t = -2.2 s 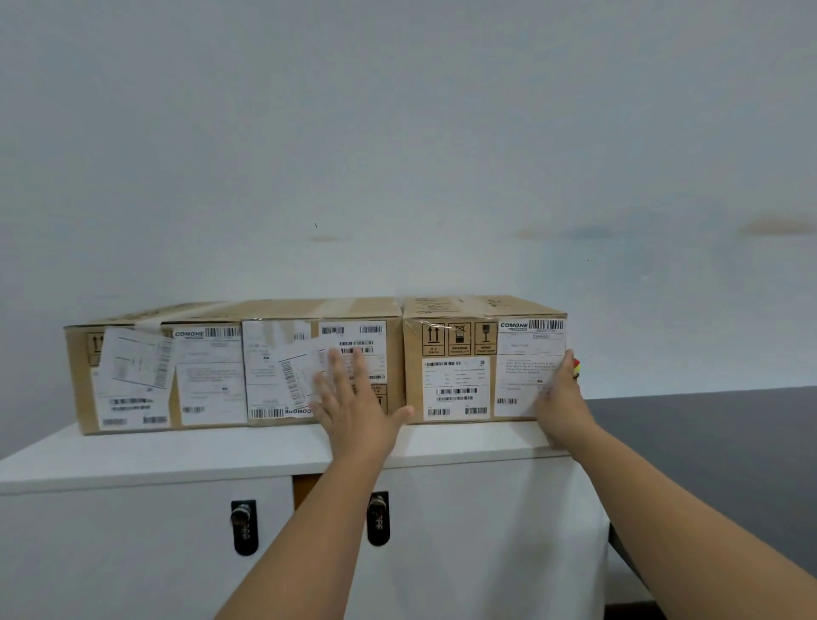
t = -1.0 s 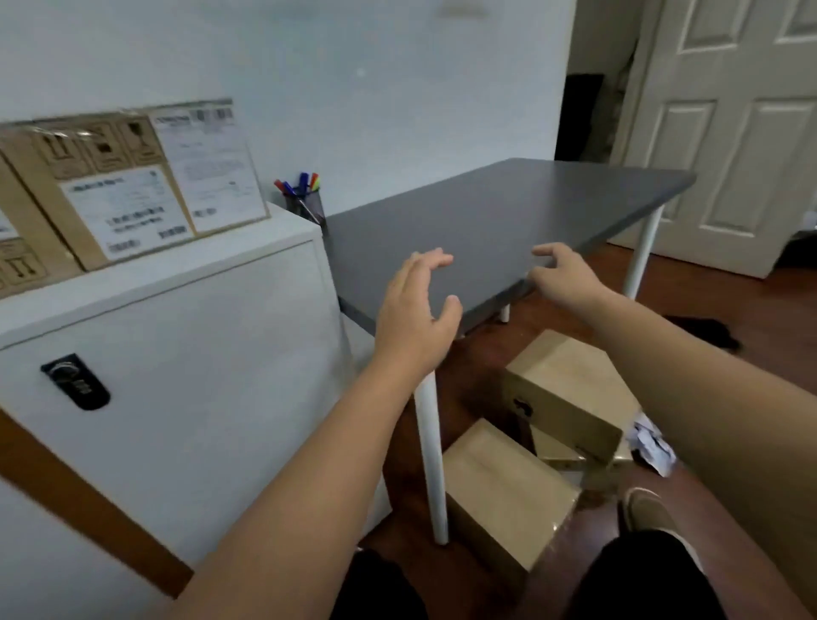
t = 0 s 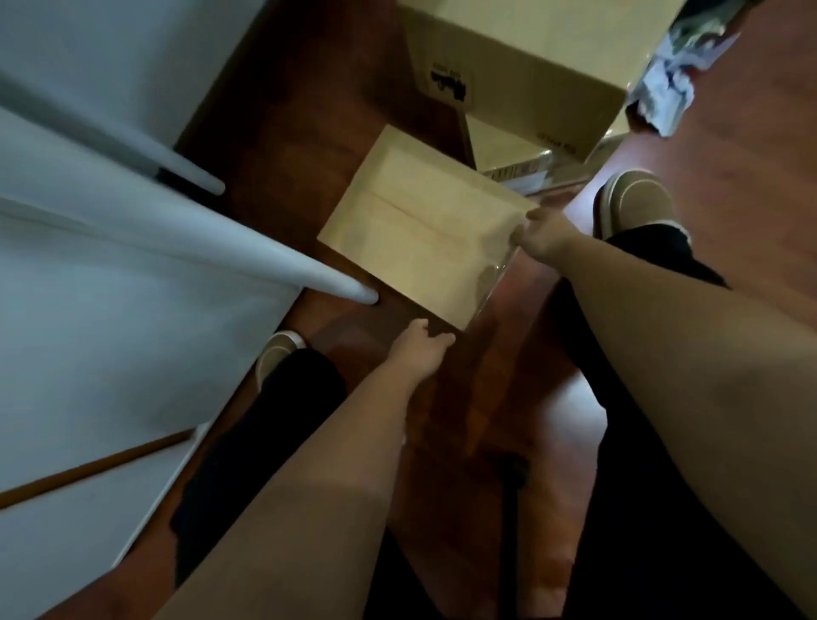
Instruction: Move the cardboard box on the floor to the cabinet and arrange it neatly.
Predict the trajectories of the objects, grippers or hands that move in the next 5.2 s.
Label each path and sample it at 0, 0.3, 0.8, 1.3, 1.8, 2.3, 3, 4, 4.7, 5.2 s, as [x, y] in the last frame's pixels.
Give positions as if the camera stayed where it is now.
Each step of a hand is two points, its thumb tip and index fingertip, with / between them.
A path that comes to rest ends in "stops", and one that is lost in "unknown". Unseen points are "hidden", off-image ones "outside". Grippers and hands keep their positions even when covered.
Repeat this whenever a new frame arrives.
plain cardboard box with handling symbols: [428, 228] [421, 223] [447, 239] [481, 137] hidden hidden hidden hidden hidden hidden
left hand: [453, 329]/[423, 319] [465, 295]/[416, 315] [398, 260]/[385, 264] [298, 133]/[189, 125] unknown
right hand: [502, 231]/[519, 224] [499, 221]/[527, 196] [487, 166]/[511, 164] outside unknown

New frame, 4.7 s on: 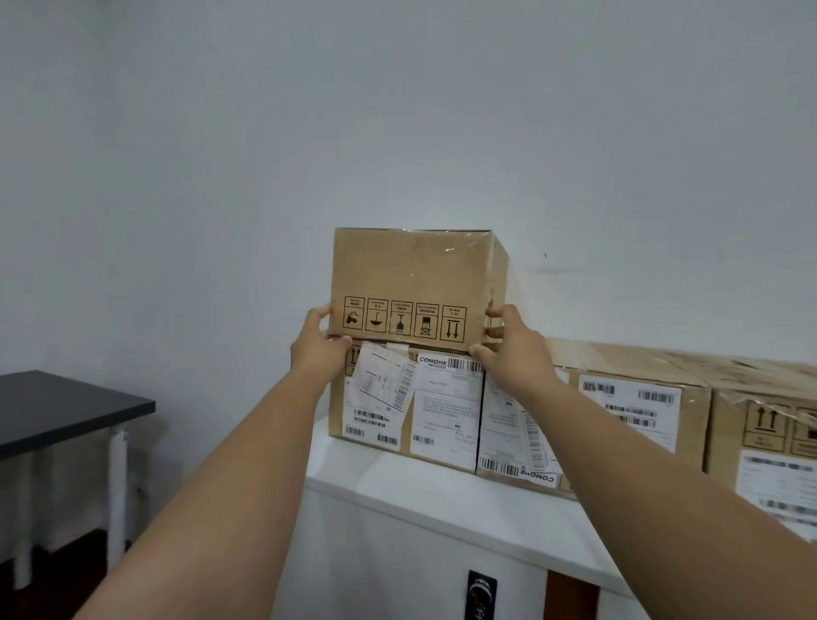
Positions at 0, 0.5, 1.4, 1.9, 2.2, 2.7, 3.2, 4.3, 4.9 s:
plain cardboard box with handling symbols: [415, 289] [423, 286] [537, 292] stops
left hand: [346, 339]/[330, 307] [368, 340]/[340, 309] outside unknown
right hand: [471, 346]/[486, 311] [484, 354]/[492, 311] outside unknown

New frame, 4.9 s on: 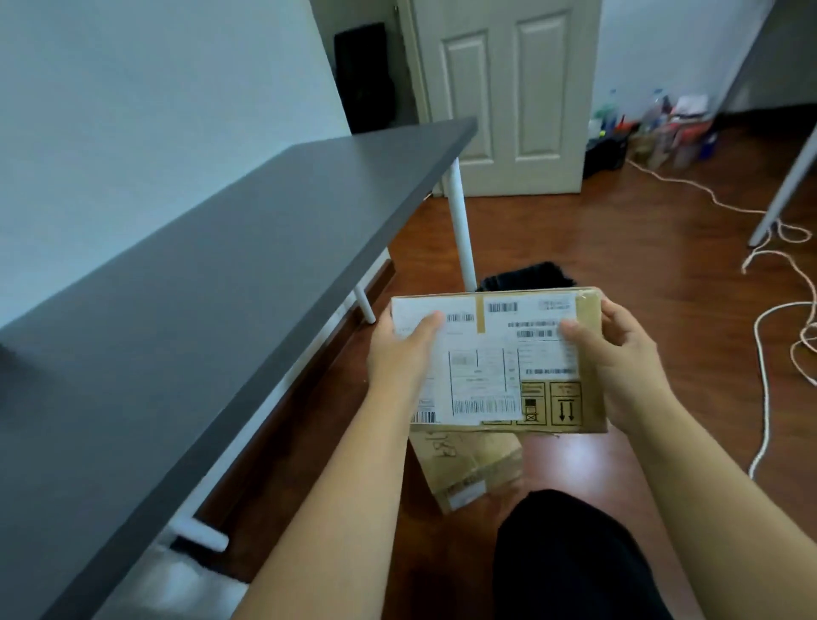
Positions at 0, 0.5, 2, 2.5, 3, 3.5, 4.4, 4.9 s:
cardboard box with large shipping labels: [498, 360] [566, 51] hidden hidden hidden hidden hidden hidden
left hand: [439, 313]/[428, 305] outside unknown
right hand: [564, 322]/[583, 293] outside unknown

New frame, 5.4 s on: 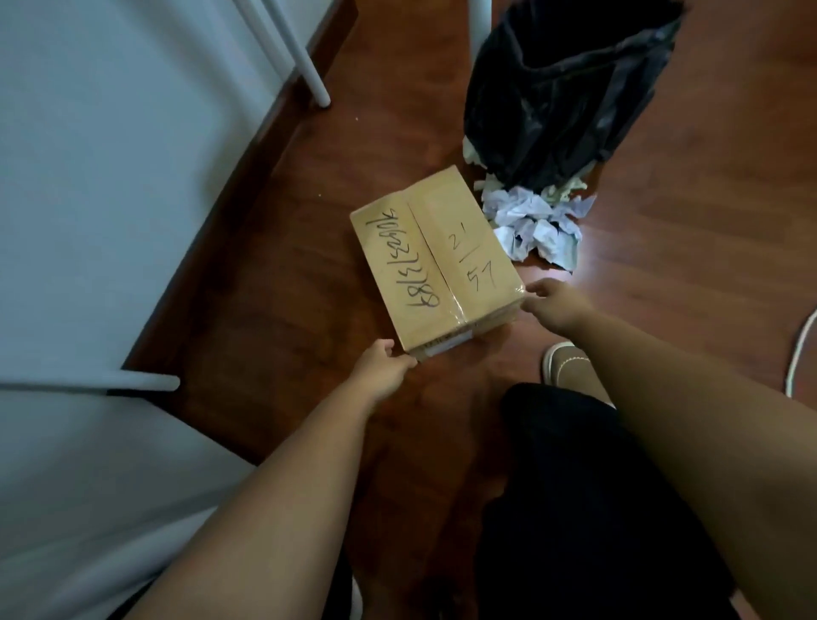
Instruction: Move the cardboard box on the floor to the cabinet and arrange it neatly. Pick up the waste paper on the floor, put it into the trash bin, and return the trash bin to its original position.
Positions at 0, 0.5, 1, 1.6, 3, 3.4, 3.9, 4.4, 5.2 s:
left hand: [415, 357]/[391, 341] [414, 306]/[402, 315] [333, 187]/[350, 189] unknown
right hand: [522, 304]/[526, 289] [491, 289]/[488, 278] [513, 221]/[495, 217] unknown

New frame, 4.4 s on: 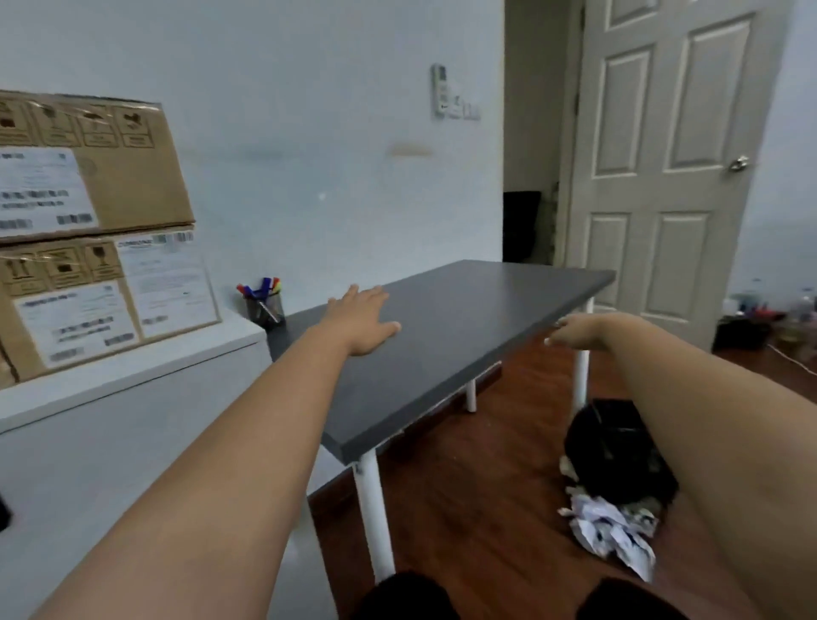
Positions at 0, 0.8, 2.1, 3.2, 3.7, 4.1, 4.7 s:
large bunch of crumpled white paper: [606, 531] [606, 531] [606, 531] [571, 528] [607, 477] [624, 360] [629, 399]
small crumpled white paper: [638, 522] [638, 522] [638, 522] [637, 554] [663, 509] [680, 420] [649, 413]
left hand: [397, 322]/[384, 290] [551, 471]/[539, 454] [596, 508]/[606, 492] [569, 530]/[571, 538] [603, 498]/[602, 486] [627, 375]/[618, 366] [609, 414]/[619, 424]
right hand: [547, 345]/[557, 330] [769, 562]/[795, 565] [651, 522]/[657, 503] [643, 565]/[624, 549] [663, 507]/[657, 502] [685, 421]/[678, 411] [648, 408]/[645, 412]

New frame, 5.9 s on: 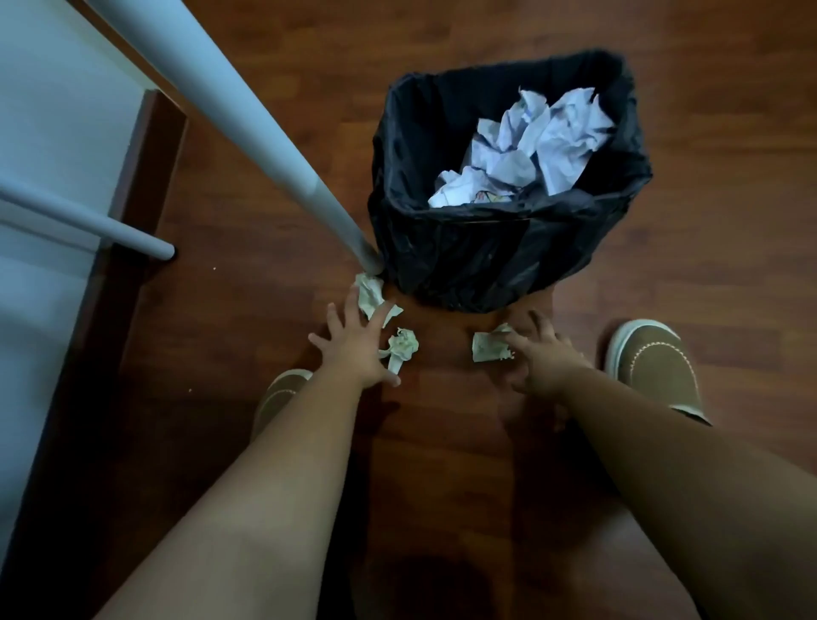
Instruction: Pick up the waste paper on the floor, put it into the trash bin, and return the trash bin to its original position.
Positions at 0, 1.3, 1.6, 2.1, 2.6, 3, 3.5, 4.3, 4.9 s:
black-lined trash bin: [504, 182] [504, 182] [504, 182] [504, 182] [505, 207] [528, 342] outside outside hidden
bunch of pale yellow paper scraps: [387, 322] [461, 294] [476, 91] [441, 116] stops
crumpled pale yellow paper: [493, 345] [536, 310] [636, 107] [565, 114] [549, 234] stops
left hand: [400, 383]/[389, 299] [452, 332]/[445, 330] [474, 75]/[490, 46] [396, 97]/[370, 84] [418, 279]/[400, 228] [426, 445]/[390, 370] outside outside unknown
right hand: [511, 381]/[496, 330] [556, 313]/[580, 317] [653, 116]/[645, 86] [576, 102]/[580, 18] [630, 206]/[609, 214] [711, 297]/[724, 318] [562, 613]/[485, 615] outside outside

